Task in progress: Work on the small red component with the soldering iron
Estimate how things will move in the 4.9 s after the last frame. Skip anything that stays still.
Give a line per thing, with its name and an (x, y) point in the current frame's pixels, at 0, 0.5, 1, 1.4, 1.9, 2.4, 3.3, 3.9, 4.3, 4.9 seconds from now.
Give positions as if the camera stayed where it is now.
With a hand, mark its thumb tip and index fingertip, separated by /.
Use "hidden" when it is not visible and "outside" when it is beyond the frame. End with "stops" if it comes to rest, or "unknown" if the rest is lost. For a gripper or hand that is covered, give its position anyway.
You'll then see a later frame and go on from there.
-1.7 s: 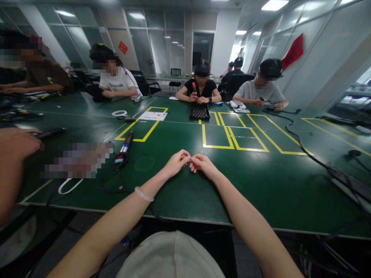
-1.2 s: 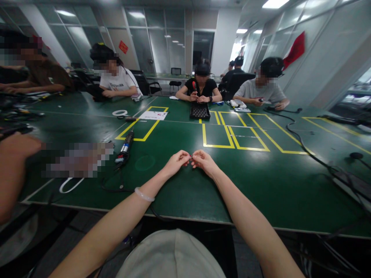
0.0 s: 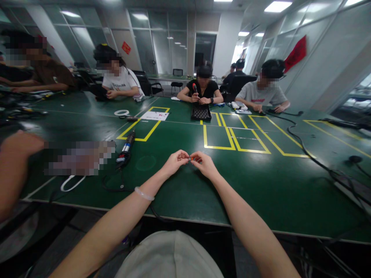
black and blue corded soldering tool: (126, 148) (126, 148) (127, 149) (139, 147) (176, 150) (183, 151) (182, 151) (148, 149) (122, 148) (122, 146)
left hand: (189, 161)/(188, 157) (176, 157)/(176, 148) (127, 163)/(119, 171) (154, 158)/(147, 163) (187, 169)/(180, 172) (191, 173)/(185, 174) (194, 162)/(192, 160) (158, 159)/(158, 159) (129, 155)/(126, 150) (149, 147)/(146, 150)

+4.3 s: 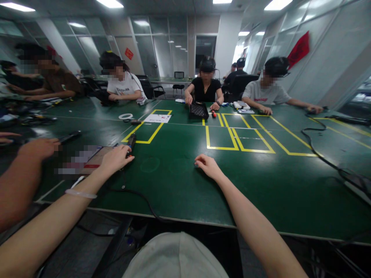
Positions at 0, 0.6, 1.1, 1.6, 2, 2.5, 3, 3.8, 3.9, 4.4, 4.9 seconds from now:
black and blue corded soldering tool: (128, 151) (128, 149) (128, 149) (128, 149) (128, 149) (128, 149) (128, 149) (128, 149) (129, 148) (139, 151) (177, 152)
left hand: (134, 158)/(131, 153) (153, 150)/(151, 152) (192, 160)/(195, 159) (193, 164)/(197, 156) (191, 162)/(193, 160) (191, 162)/(191, 163) (190, 164)/(189, 167) (138, 158)/(134, 159) (130, 161)/(122, 165) (151, 165)/(146, 170) (187, 173)/(182, 176)

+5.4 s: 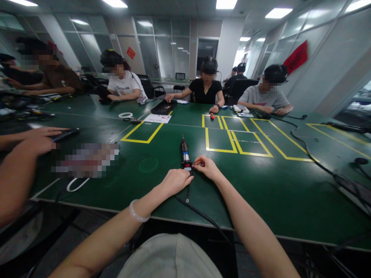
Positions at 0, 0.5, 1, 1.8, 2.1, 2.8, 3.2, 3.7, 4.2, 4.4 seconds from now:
black and blue corded soldering tool: (185, 154) (185, 155) (185, 154) (155, 152) (128, 149) (122, 148) stops
small red component: (193, 165) (192, 166) (192, 165) hidden hidden hidden (187, 161) (192, 164) stops
left hand: (193, 178)/(188, 180) (193, 177)/(187, 180) (191, 163)/(191, 161) (163, 161)/(165, 159) (138, 157)/(140, 153) (140, 150)/(138, 150) (187, 157)/(189, 157) (192, 166)/(193, 162) stops

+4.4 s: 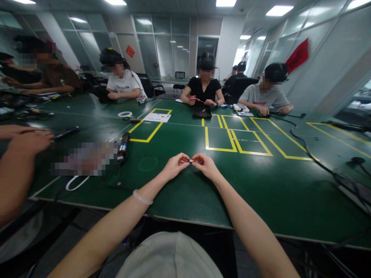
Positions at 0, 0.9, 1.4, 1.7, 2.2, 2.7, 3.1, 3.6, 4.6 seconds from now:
black and blue corded soldering tool: (123, 148) (123, 148) (123, 148) (123, 148) (123, 148) (123, 147) (135, 147) (176, 152) (184, 154)
left hand: (190, 164)/(190, 161) (187, 165)/(185, 169) (187, 165)/(185, 169) (187, 161)/(184, 168) (142, 159)/(140, 158) (123, 161)/(117, 166) (150, 158)/(144, 162) (187, 171)/(181, 173) (191, 174)/(186, 178)
right hand: (193, 164)/(193, 161) (192, 166)/(189, 163) (191, 167)/(189, 163) (193, 161)/(192, 159) (197, 157)/(197, 160) (197, 157)/(197, 161) (197, 159)/(197, 159) (194, 165)/(193, 162) (197, 164)/(193, 163)

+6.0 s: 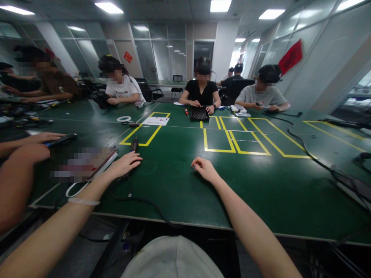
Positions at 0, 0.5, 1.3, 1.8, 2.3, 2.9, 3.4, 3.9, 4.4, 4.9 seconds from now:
black and blue corded soldering tool: (131, 154) (124, 152) (124, 154) (124, 154) (124, 154) (124, 154) (124, 154) (124, 154) (124, 154) (148, 154)
left hand: (141, 162)/(142, 160) (129, 162)/(123, 161) (191, 166)/(192, 162) (191, 168)/(192, 162) (189, 165)/(189, 164) (188, 165)/(189, 163) (188, 167)/(188, 165) (167, 165)/(169, 163) (125, 170)/(119, 177) (165, 167)/(159, 171)

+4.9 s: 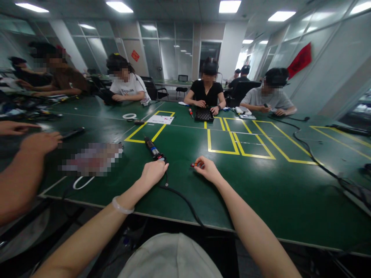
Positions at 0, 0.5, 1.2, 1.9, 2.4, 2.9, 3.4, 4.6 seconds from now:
black and blue corded soldering tool: (154, 151) (182, 157) (184, 158) (184, 156) (180, 155) (144, 151) (130, 148) (129, 150)
left hand: (169, 165)/(163, 168) (190, 179)/(185, 181) (191, 182)/(185, 182) (186, 169)/(186, 166) (189, 169)/(190, 167) (151, 162)/(155, 160) (134, 159)/(130, 156) (195, 167)/(195, 164)

